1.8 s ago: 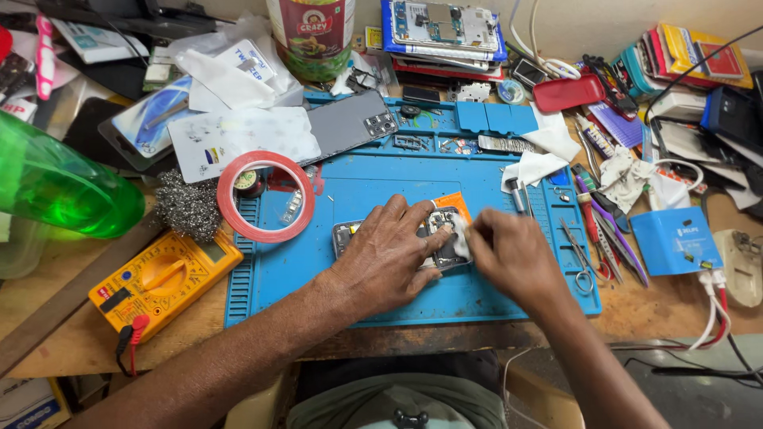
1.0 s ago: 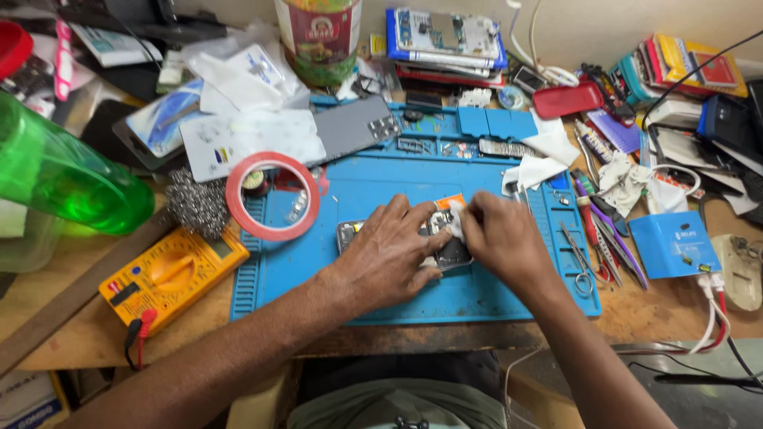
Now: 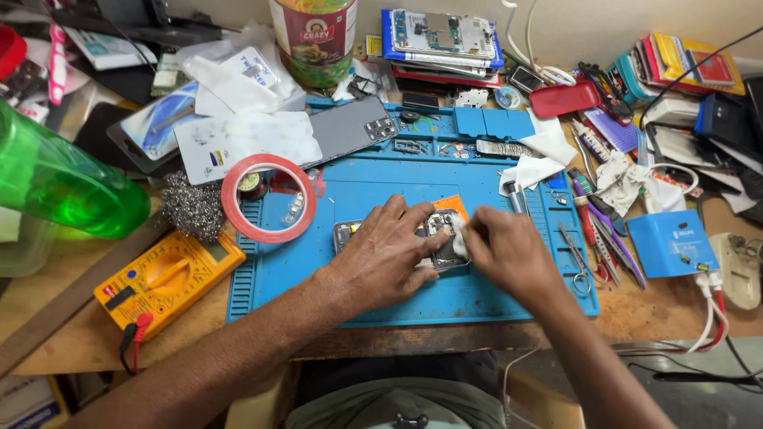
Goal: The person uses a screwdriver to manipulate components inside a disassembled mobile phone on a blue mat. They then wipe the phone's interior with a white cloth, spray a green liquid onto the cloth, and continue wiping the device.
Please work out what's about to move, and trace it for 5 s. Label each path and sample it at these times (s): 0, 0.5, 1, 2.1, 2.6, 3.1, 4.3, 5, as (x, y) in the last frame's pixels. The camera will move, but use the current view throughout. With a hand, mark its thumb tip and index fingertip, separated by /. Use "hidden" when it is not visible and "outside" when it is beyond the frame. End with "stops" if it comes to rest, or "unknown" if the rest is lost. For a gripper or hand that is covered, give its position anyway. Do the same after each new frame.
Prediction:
white stained cloth: (459, 236) (487, 205) (470, 256) (468, 266) (499, 247) (468, 263) (555, 249) (570, 228)
metal tweezers: (525, 199) (525, 199) (525, 199) (525, 199) (525, 199) (525, 199) (525, 199) (586, 212)
left hand: (432, 280)/(449, 236) (433, 286)/(448, 239) (435, 283)/(447, 237) (433, 281)/(447, 234) (432, 280)/(447, 229) (431, 280)/(444, 221) (445, 251)/(454, 210) (458, 264)/(461, 208)
right hand: (465, 226)/(471, 228) (496, 201)/(494, 201) (468, 248)/(470, 240) (475, 275)/(469, 256) (513, 248)/(512, 231) (481, 269)/(474, 255) (570, 219)/(557, 203) (583, 204)/(579, 188)

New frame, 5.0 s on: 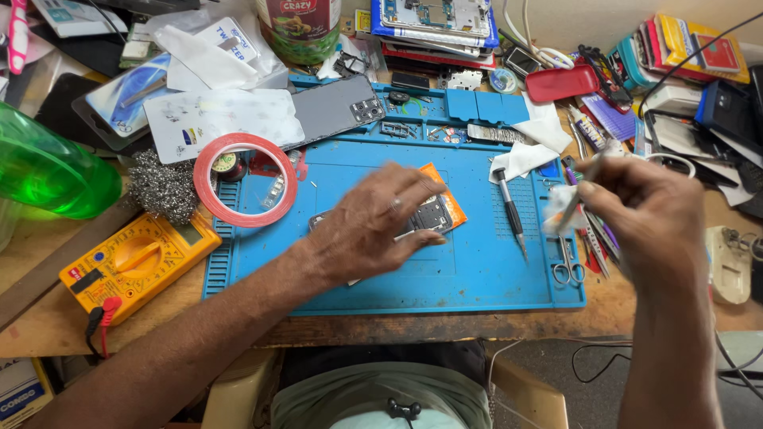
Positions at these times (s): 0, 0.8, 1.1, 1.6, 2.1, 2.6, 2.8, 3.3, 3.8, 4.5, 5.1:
white stained cloth: (563, 210) (475, 283) stops
metal tweezers: (581, 193) (525, 188) (508, 188) (498, 187) (525, 200) (559, 239) (544, 250) (611, 235) (520, 240) (508, 248) (517, 244)
left hand: (444, 247)/(447, 188) (436, 275)/(452, 248) (416, 253)/(414, 179) (416, 252)/(413, 180) (446, 257)/(449, 217) (458, 251)/(448, 261) (430, 263)/(439, 259) (394, 266)/(379, 267) (414, 274)/(415, 210) (414, 252)/(411, 198) (414, 252)/(410, 197)
right hand: (578, 185)/(575, 167) (501, 203)/(521, 184) (483, 203)/(502, 183) (480, 199)/(493, 179) (501, 208)/(524, 191) (515, 252)/(551, 226) (498, 249)/(516, 242) (595, 226)/(598, 231) (481, 235)/(489, 222) (470, 238)/(478, 227) (478, 236)/(484, 228)

